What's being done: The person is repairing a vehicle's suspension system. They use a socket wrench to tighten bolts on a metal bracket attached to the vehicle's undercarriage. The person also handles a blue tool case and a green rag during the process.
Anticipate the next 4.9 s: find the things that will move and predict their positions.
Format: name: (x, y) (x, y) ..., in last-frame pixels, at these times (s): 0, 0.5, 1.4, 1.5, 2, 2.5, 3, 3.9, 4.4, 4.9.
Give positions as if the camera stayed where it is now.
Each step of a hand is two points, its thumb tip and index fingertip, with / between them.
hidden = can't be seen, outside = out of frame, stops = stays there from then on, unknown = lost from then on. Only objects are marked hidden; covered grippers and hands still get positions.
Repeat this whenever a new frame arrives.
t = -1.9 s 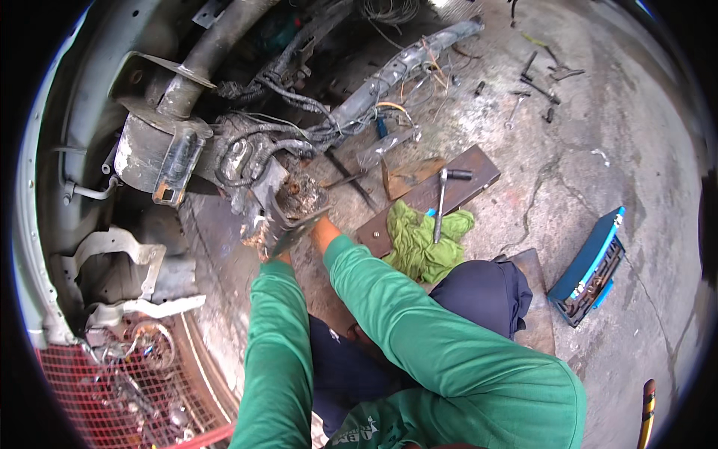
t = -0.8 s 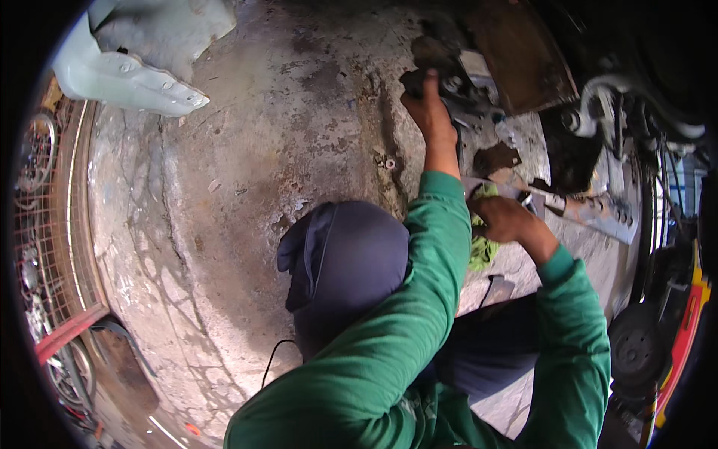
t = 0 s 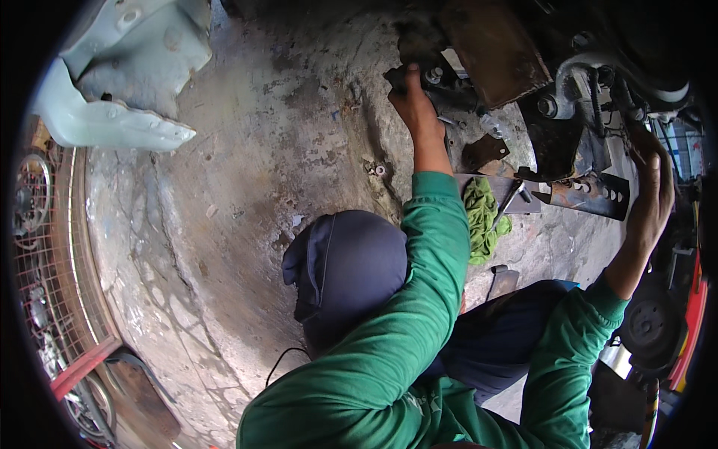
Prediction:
left hand: (411, 65)/(402, 75) (410, 62)/(402, 71) (414, 62)/(403, 72) (414, 61)/(403, 71) (416, 61)/(405, 71) (420, 61)/(409, 72) (418, 60)/(409, 70) (415, 60)/(420, 55) (409, 56)/(407, 57) (423, 58)/(405, 70)
right hand: (656, 150)/(647, 129) (604, 148)/(621, 112) (603, 151)/(617, 116) (603, 150)/(617, 115) (603, 150)/(616, 116) (601, 149)/(615, 115) (601, 149)/(614, 115) (605, 154)/(619, 121) (601, 149)/(611, 115) (599, 149)/(610, 112)

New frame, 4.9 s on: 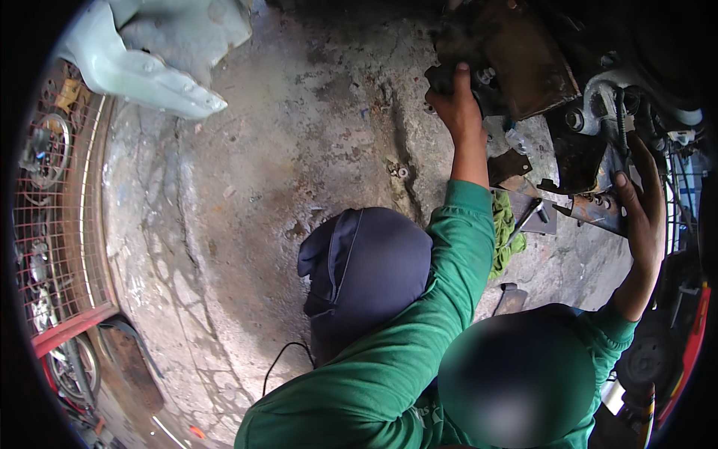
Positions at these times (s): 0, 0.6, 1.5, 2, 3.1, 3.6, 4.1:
dark metal suspension bracket: (467, 82) (469, 82) (460, 81) (455, 79) stops
left hand: (461, 66)/(442, 77) (460, 64)/(442, 76) (453, 63)/(440, 74) (443, 59)/(448, 57) (447, 55)/(458, 49) (453, 55)/(459, 52) (452, 55)/(450, 62)
right hand: (622, 172)/(635, 137) (621, 172)/(634, 138) (617, 173)/(631, 139) (616, 171)/(636, 142) (630, 187)/(643, 163) (631, 191)/(648, 160) (624, 176)/(639, 143)

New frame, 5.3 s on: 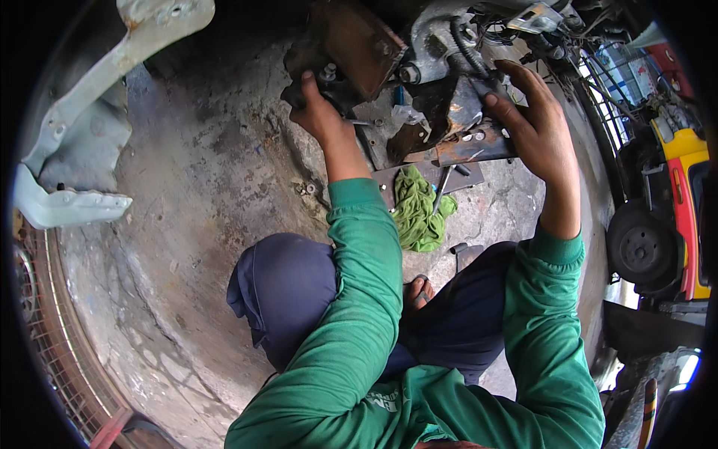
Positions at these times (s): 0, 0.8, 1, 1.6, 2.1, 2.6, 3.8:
right hand: (493, 97)/(505, 66) (512, 79)/(517, 60) (510, 78)/(513, 62) (499, 95)/(506, 67) (492, 99)/(502, 70) (490, 99)/(501, 70) (483, 98)/(494, 68)

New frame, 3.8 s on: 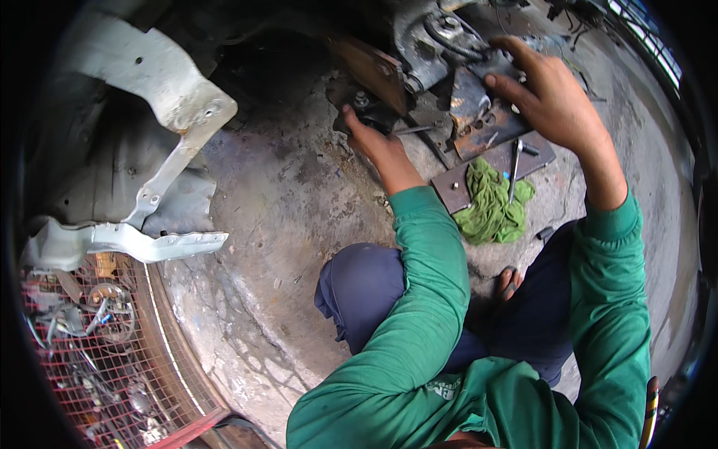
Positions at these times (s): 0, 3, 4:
left hand: (343, 105)/(358, 105) (331, 103)/(346, 90) (335, 112)/(346, 94)
right hand: (493, 77)/(496, 42) (515, 76)/(515, 64) (500, 84)/(503, 66)

